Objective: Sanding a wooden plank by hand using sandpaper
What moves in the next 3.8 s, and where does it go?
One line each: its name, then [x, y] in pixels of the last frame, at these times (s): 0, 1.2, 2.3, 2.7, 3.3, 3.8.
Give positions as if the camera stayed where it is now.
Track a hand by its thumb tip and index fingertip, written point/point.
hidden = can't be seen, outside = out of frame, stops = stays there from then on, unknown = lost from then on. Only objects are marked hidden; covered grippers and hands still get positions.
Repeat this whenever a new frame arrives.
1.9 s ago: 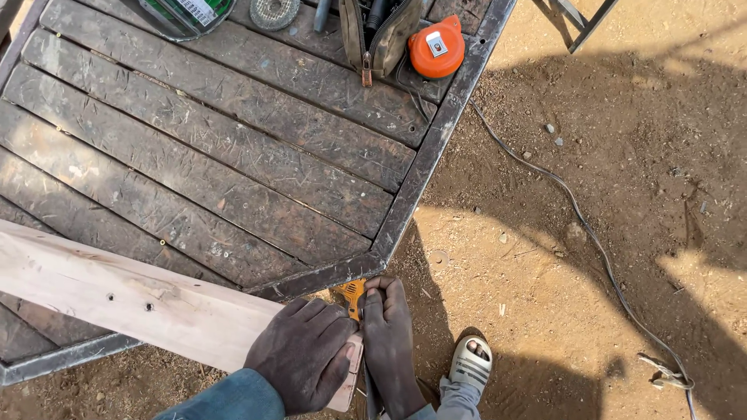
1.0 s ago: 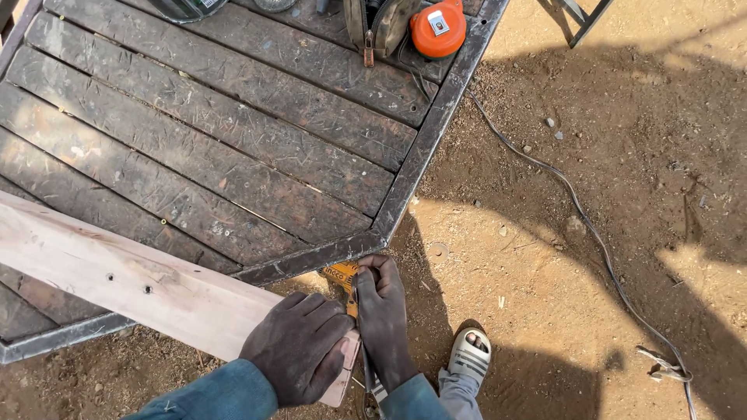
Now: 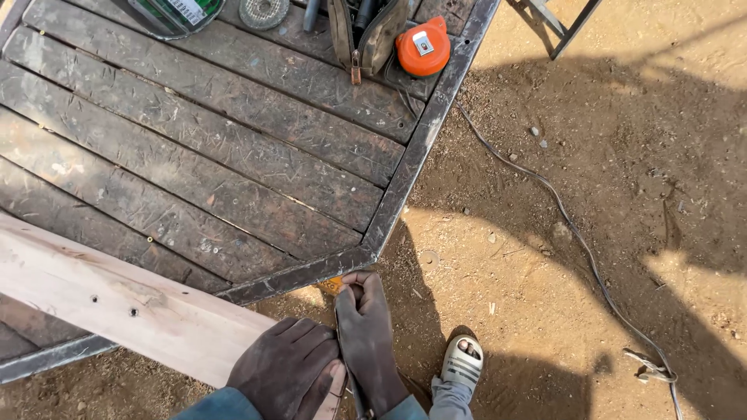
thin dark sandpaper strip: [347, 367] [347, 388] [355, 376] [350, 371] [351, 381] [360, 367]
left hand: [336, 370]/[331, 361] [334, 365]/[330, 357] [328, 373]/[333, 352] [328, 370]/[335, 350] [328, 368]/[330, 356] [326, 362]/[337, 343]
right hand: [344, 290]/[343, 287] [356, 286]/[351, 287] [374, 289]/[368, 280] [368, 283]/[362, 277] [346, 292]/[334, 289] [359, 320]/[351, 319]

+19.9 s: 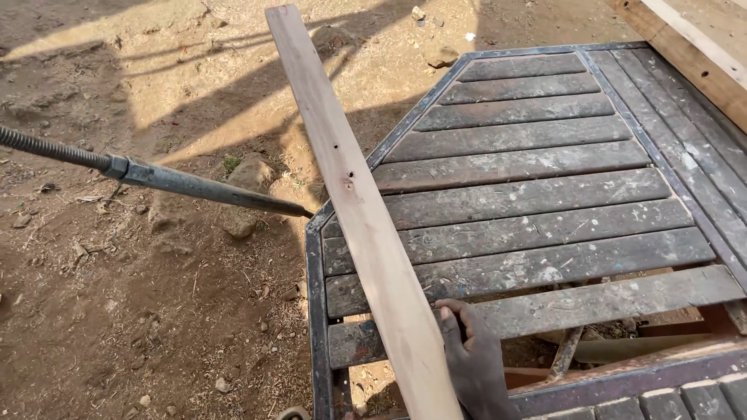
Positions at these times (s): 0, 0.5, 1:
long pale wooden plank with two holes: [373, 239] [364, 220] [356, 203]

